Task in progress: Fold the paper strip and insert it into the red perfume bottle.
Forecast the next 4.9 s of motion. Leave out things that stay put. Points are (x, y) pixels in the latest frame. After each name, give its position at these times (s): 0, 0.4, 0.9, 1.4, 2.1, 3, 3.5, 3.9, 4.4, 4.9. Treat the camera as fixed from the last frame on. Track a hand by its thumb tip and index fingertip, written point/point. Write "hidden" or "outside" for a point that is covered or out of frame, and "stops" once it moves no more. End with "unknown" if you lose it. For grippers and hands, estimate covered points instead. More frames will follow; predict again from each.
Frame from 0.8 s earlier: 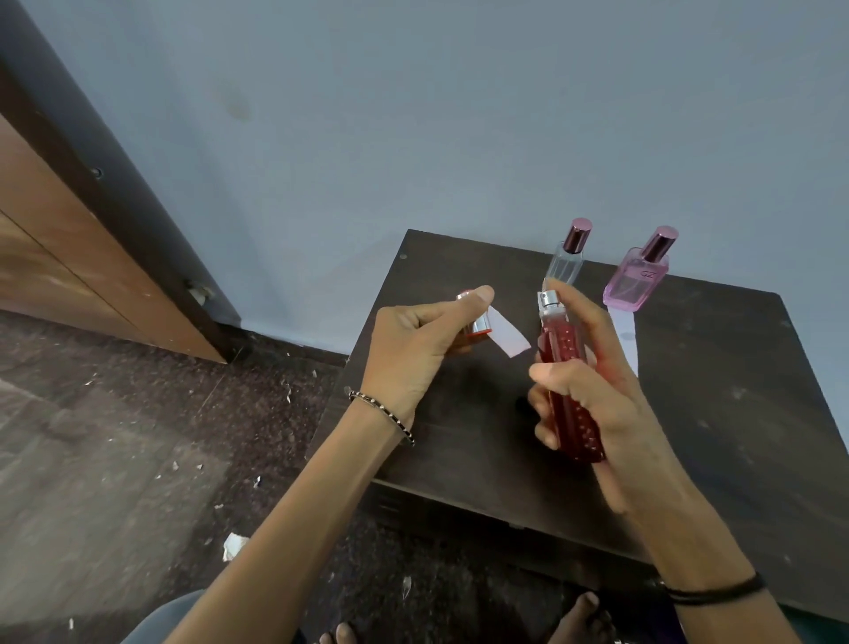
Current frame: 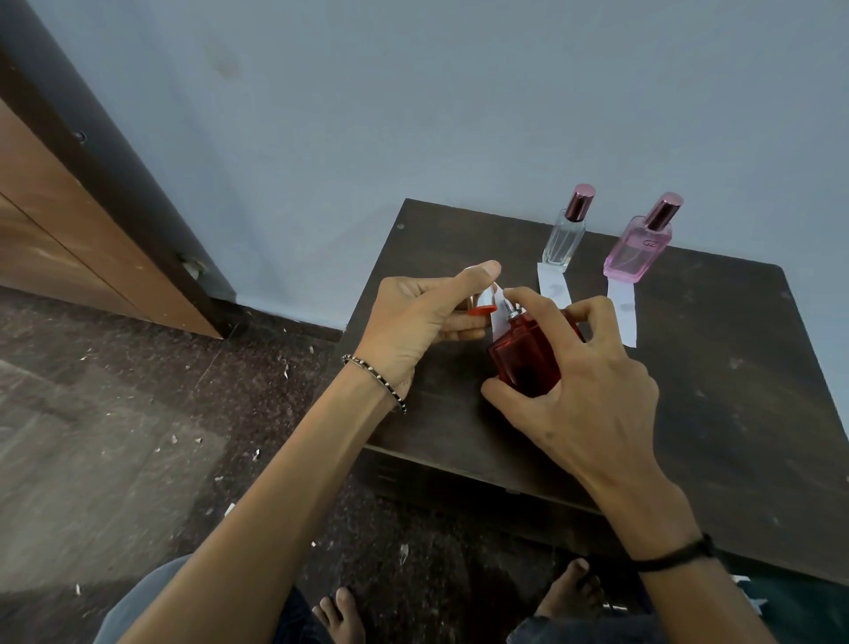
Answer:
red perfume bottle: (528, 356) (527, 354) (575, 358) (534, 358) (495, 363) (501, 358) (498, 350) (513, 352) (598, 386) (709, 380)
silver perfume cap: (480, 297) (480, 299) (464, 282) (458, 274) (471, 276) (472, 277) (471, 266) (487, 266) (577, 289) (715, 276)
white paper strip: (500, 313) (500, 314) (497, 293) (482, 276) (505, 284) (508, 281) (510, 273) (524, 277) (509, 280) (572, 316)
left hand: (496, 270)/(493, 299) (495, 273)/(492, 300) (475, 257)/(480, 279) (460, 247)/(464, 273) (477, 252)/(465, 296) (490, 266)/(479, 311) (486, 257)/(483, 298) (502, 256)/(498, 301) (499, 279)/(488, 283) (562, 313)/(554, 294)
right hand: (479, 382)/(522, 294) (482, 379)/(518, 290) (539, 353)/(557, 298) (546, 301)/(496, 313) (500, 311)/(479, 328) (468, 353)/(495, 319) (481, 341)/(480, 324) (487, 342)/(497, 320) (569, 374)/(593, 331) (682, 365)/(715, 323)

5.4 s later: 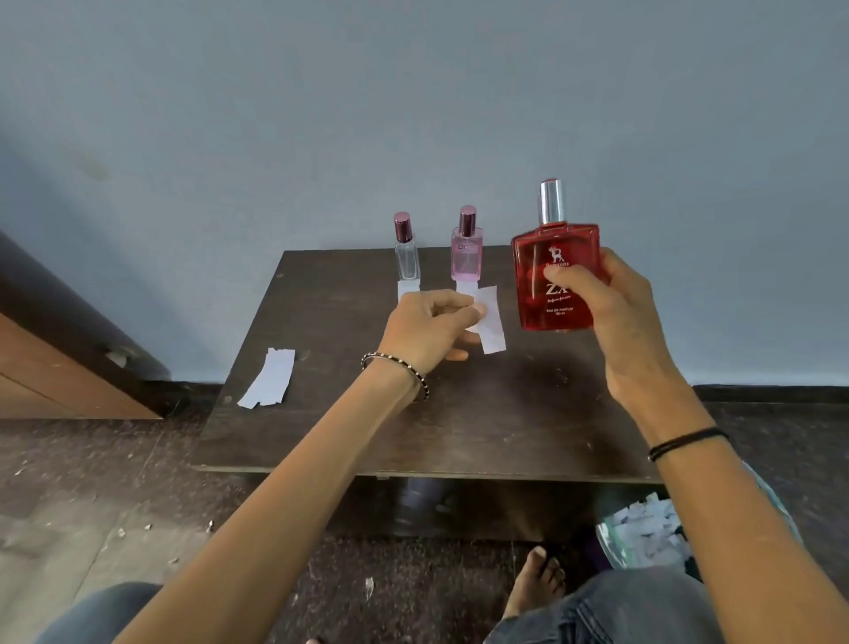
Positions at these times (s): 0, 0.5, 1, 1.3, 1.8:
red perfume bottle: (557, 276) (572, 232) (552, 247) (546, 251) (547, 252)
silver perfume cap: (552, 202) (586, 168) (565, 194) (556, 203) (556, 204)
white paper strip: (490, 320) (540, 310) (542, 303) stops
left hand: (479, 307)/(473, 307) (525, 300)/(515, 291) (532, 284)/(520, 280) (531, 285)/(513, 276) (527, 302)/(521, 292)
right hand: (548, 263)/(554, 245) (559, 233)/(577, 202) (543, 253)/(554, 223) (538, 257)/(548, 225) (546, 283)/(568, 245)

